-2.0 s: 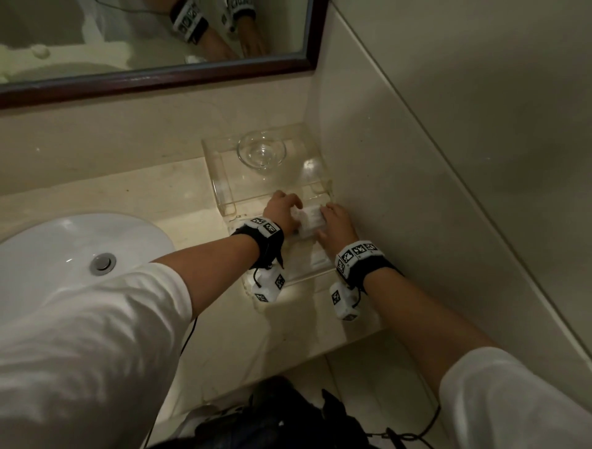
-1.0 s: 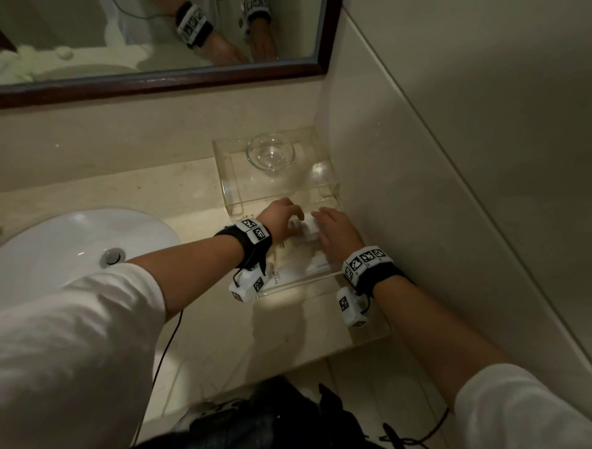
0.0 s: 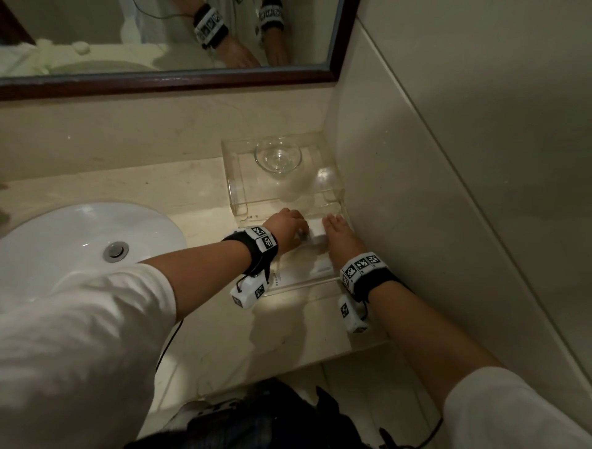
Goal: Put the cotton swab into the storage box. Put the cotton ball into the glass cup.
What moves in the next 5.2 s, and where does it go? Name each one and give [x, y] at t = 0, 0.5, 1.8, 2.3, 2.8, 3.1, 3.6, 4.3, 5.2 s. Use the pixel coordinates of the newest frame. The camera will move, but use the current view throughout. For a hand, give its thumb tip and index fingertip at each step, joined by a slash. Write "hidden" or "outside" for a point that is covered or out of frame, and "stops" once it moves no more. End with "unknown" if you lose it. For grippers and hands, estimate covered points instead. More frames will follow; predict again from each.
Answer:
white cotton ball: hidden hidden [9, 404] outside [1, 358] [85, 271] [234, 162] [279, 154] [278, 156]
left hand: [301, 237]/[308, 230] [301, 232]/[304, 222] outside outside outside [68, 269]/[77, 266] [228, 163]/[222, 161] [270, 162]/[274, 150] [268, 163]/[269, 152]
right hand: [339, 238]/[328, 212] [318, 239]/[314, 211] [5, 424]/outside [3, 442]/[5, 414] outside/[6, 345] [84, 273]/[92, 261] [233, 165]/[240, 157] [279, 154]/[286, 151] [281, 154]/[286, 149]

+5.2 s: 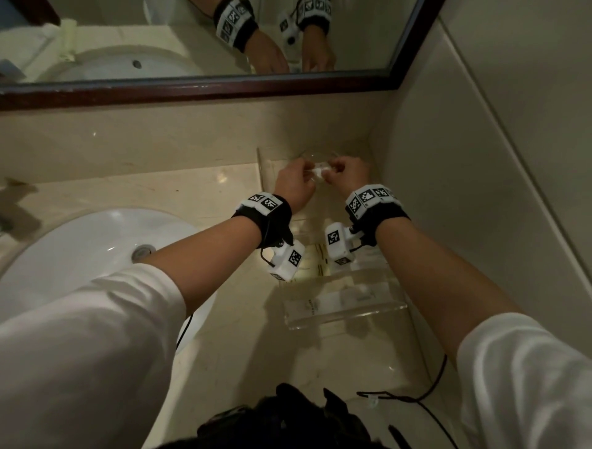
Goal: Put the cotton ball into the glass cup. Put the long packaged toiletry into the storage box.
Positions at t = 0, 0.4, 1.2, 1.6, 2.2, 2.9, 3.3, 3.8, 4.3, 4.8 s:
long yellow toiletry packet: outside outside outside outside outside outside outside outside [30, 352] [220, 301]
left hand: [310, 180]/[311, 166] [311, 182]/[312, 167] [217, 205]/[216, 196] [95, 259]/[92, 250] outside outside outside outside [15, 349]/[28, 341] [180, 295]/[182, 284]
right hand: [324, 170]/[329, 163] [322, 168]/[333, 159] [241, 199]/[237, 195] [132, 253]/[130, 250] outside/[14, 336] outside/[7, 365] outside [29, 358]/[6, 363] [132, 298]/[115, 299] [274, 278]/[275, 281]

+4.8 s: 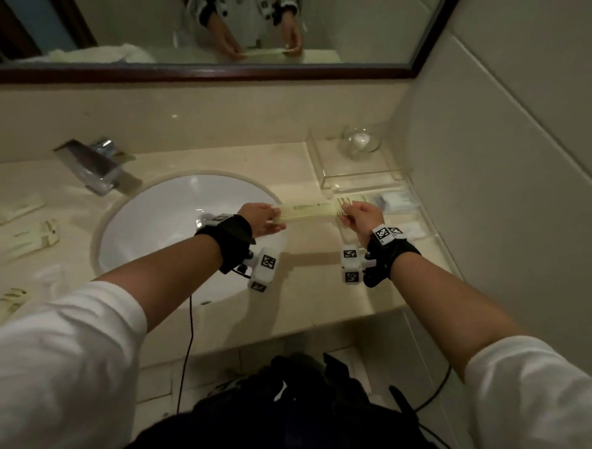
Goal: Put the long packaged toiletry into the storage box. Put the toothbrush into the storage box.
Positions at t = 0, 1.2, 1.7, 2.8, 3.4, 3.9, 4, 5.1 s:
long yellow toiletry packet: [314, 209] [373, 224] stops
toothbrush in white wrapper: [52, 282] [52, 282] [52, 282] [52, 282] [52, 282] [52, 282] [54, 285] [77, 325]
left hand: [278, 213]/[275, 209] [351, 223]/[343, 222] [351, 223]/[343, 223] [352, 204]/[342, 208] [265, 200]/[265, 202] [93, 253]/[97, 258] [67, 270]/[70, 275] [80, 343]/[63, 360]
right hand: [342, 206]/[344, 206] [406, 216]/[404, 223] [407, 216]/[405, 226] [411, 212]/[408, 213] [319, 189]/[322, 188] [177, 229]/[178, 226] [157, 241]/[158, 238] [61, 299]/[42, 299]

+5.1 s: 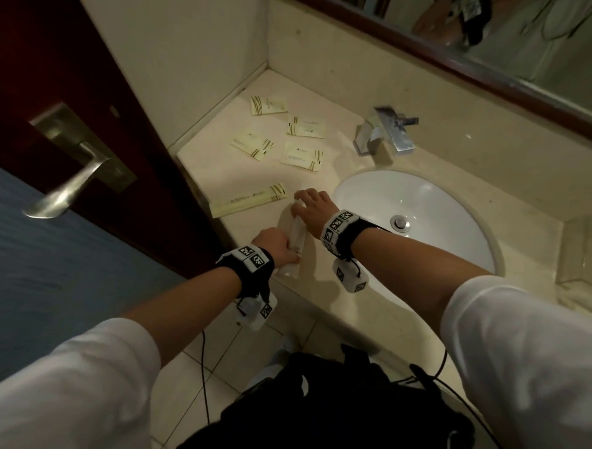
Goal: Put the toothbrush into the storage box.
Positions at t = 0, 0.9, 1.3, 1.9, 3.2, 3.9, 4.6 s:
toothbrush in white wrapper: [294, 239] [354, 216] [466, 248] outside outside outside outside
left hand: [301, 257]/[283, 259] [320, 207]/[316, 206] [417, 218]/[417, 224] [553, 308]/[539, 303] [582, 377]/[587, 362] [571, 368]/[583, 357] [573, 366]/outside
right hand: [307, 217]/[295, 207] [387, 217]/[385, 217] [495, 265]/[495, 264] outside outside outside outside

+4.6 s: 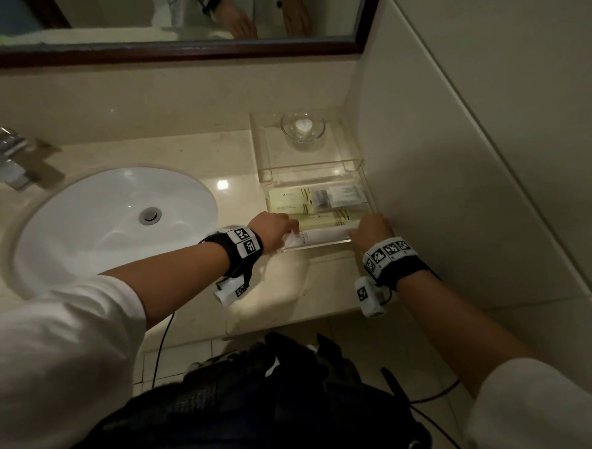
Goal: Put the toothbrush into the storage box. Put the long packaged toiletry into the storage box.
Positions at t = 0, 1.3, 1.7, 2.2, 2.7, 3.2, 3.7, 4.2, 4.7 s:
long yellow toiletry packet: outside outside outside outside outside outside outside [52, 216] [249, 205]
left hand: [281, 239]/[297, 229] [275, 234]/[276, 229] [168, 219]/[164, 215] outside outside outside outside [12, 224]/[10, 217] [217, 210]/[219, 204]
right hand: [353, 228]/[365, 232] [343, 214]/[350, 204] [234, 206]/[233, 199] [30, 248]/[30, 234] outside outside outside [114, 201]/[105, 206] [293, 205]/[294, 206]

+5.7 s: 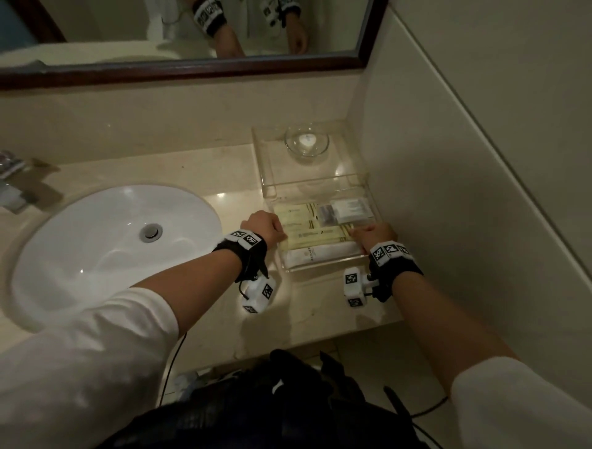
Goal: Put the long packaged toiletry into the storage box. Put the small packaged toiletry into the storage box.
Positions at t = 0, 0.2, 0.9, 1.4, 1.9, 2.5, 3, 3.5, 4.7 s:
left hand: [286, 235]/[282, 234] [284, 236]/[282, 235] [284, 235]/[287, 223] [285, 237]/[296, 215] [288, 236]/[295, 214] [239, 219]/[243, 212] [52, 248]/[50, 242] outside outside
right hand: [352, 230]/[356, 234] [352, 230]/[357, 236] [348, 235]/[349, 234] [350, 233]/[348, 230] [348, 233]/[347, 229] [334, 215]/[334, 222] [137, 225]/[142, 229] outside outside

